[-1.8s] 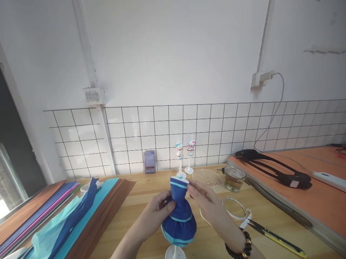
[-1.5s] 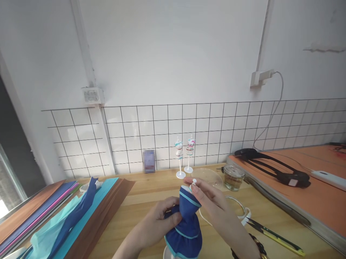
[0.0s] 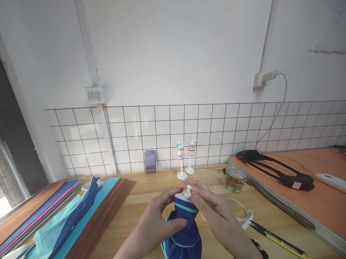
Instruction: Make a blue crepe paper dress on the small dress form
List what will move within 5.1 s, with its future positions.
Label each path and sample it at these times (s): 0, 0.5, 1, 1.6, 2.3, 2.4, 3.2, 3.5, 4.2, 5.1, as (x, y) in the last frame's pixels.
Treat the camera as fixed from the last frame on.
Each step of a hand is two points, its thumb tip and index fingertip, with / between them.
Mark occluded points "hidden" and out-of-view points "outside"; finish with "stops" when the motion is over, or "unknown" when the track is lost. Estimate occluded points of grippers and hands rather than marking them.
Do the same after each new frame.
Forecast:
small dress form with blue crepe paper dress: (182, 233) (178, 224) (179, 222) (179, 222) (158, 199) (159, 199) (166, 203) stops
thin roll of white double-sided tape: (236, 209) (236, 209) (236, 209) (236, 209) (236, 209) (236, 209) (236, 209) (236, 209) (236, 209) (245, 238)
black and yellow thread snips: (277, 239) (277, 239) (277, 239) (277, 239) (277, 239) (277, 239) (277, 239) (277, 239) (269, 247) outside
left hand: (186, 222)/(187, 189) (179, 204)/(173, 179) (180, 210)/(173, 177) (178, 199)/(169, 176) (157, 180)/(145, 166) (158, 181)/(146, 166) (167, 184)/(154, 167) (167, 188)/(154, 169) (162, 210)/(155, 192) (250, 252)/outside
right hand: (191, 192)/(179, 188) (182, 203)/(181, 179) (184, 201)/(183, 175) (182, 201)/(182, 176) (197, 185)/(196, 169) (201, 185)/(200, 171) (251, 239)/(239, 235) (257, 238)/(245, 230) outside/(268, 257) outside

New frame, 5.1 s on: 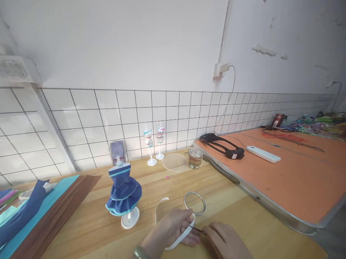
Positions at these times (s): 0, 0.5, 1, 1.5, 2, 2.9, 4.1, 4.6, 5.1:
thin roll of white double-sided tape: (195, 203) (192, 197) (185, 196) (185, 199) (181, 194) (182, 192) stops
black and yellow thread snips: (208, 235) (208, 231) (208, 228) (207, 229) (208, 233) stops
left hand: (195, 213)/(197, 226) (195, 202)/(198, 207) (186, 200)/(184, 205) (186, 203)/(184, 211) (178, 200)/(177, 210) unknown

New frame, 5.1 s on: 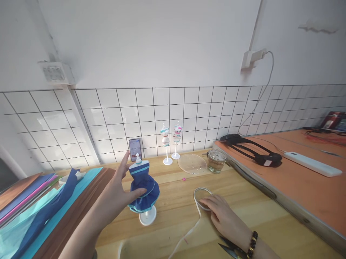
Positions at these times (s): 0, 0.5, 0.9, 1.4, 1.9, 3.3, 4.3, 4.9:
thin roll of white double-sided tape: (204, 199) (204, 199) (204, 199) (205, 198) (205, 199) (209, 202) stops
right hand: (216, 215)/(199, 203) (216, 213)/(200, 203) (214, 209)/(202, 204) (211, 208)/(203, 205) (209, 220)/(200, 216) (205, 219)/(198, 226) (203, 229)/(205, 236) (207, 231)/(208, 238)

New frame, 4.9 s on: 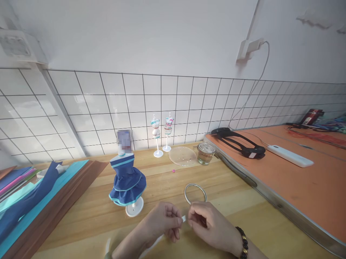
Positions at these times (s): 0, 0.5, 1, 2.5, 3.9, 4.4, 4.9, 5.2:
black and yellow thread snips: (223, 243) (223, 243) (223, 243) (223, 243) (223, 243) (223, 243) (223, 257) (214, 241)
left hand: (186, 222)/(182, 223) (186, 225)/(184, 224) (186, 225)/(183, 222) (186, 232)/(190, 228) (191, 240)/(190, 231) (187, 231)/(186, 218) (190, 235)/(190, 219) (192, 240)/(194, 224)
right hand: (192, 221)/(192, 227) (193, 223)/(190, 228) (193, 222)/(191, 227) (194, 227)/(194, 230) (189, 195)/(190, 207) unknown

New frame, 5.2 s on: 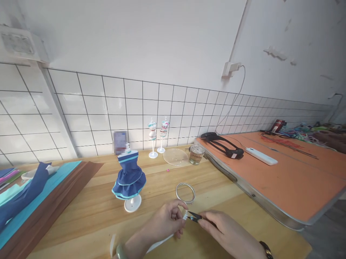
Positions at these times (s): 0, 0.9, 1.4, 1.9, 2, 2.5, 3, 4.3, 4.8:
black and yellow thread snips: (204, 221) (200, 220) (199, 223) (211, 220) (212, 221) (230, 222) (230, 222) (230, 222) hidden
left hand: (186, 224)/(187, 212) (184, 233)/(192, 220) (184, 235)/(191, 215) (177, 219)/(178, 191) (174, 217)/(179, 192) (174, 201)/(179, 194) (174, 199)/(178, 192) (153, 187)/(157, 189) (121, 162)/(120, 148)
right hand: (199, 218)/(200, 231) (197, 215)/(206, 235) (196, 219)/(203, 237) (209, 219)/(205, 219) (210, 220)/(207, 220) (190, 197)/(186, 193) (184, 195)/(172, 192) (177, 187)/(177, 194) (149, 190)/(149, 189)

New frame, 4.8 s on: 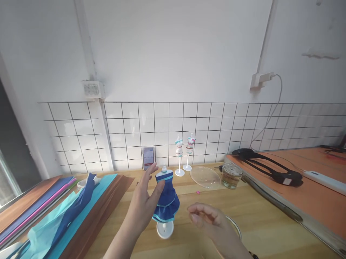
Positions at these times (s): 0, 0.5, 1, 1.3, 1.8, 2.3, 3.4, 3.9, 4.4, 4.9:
small dress form with blue crepe paper dress: (165, 201) (168, 207) (158, 222) (162, 234) (163, 236) (162, 227) (164, 228) (164, 229) (162, 227) (166, 235)
left hand: (161, 180)/(158, 165) (166, 182)/(167, 182) (151, 175)/(148, 189) (161, 183)/(152, 195) (163, 185)/(156, 197) (154, 179)/(150, 193) (156, 178)/(151, 193) (157, 178)/(153, 194) (154, 177)/(152, 192) (162, 181)/(158, 196)
right hand: (191, 214)/(189, 212) (186, 222)/(183, 220) (177, 207)/(175, 185) (173, 208)/(163, 191) (173, 206)/(162, 189) (165, 204)/(160, 204) (165, 204)/(156, 202) (168, 209)/(157, 203) (169, 211)/(161, 208) (175, 205)/(166, 204)

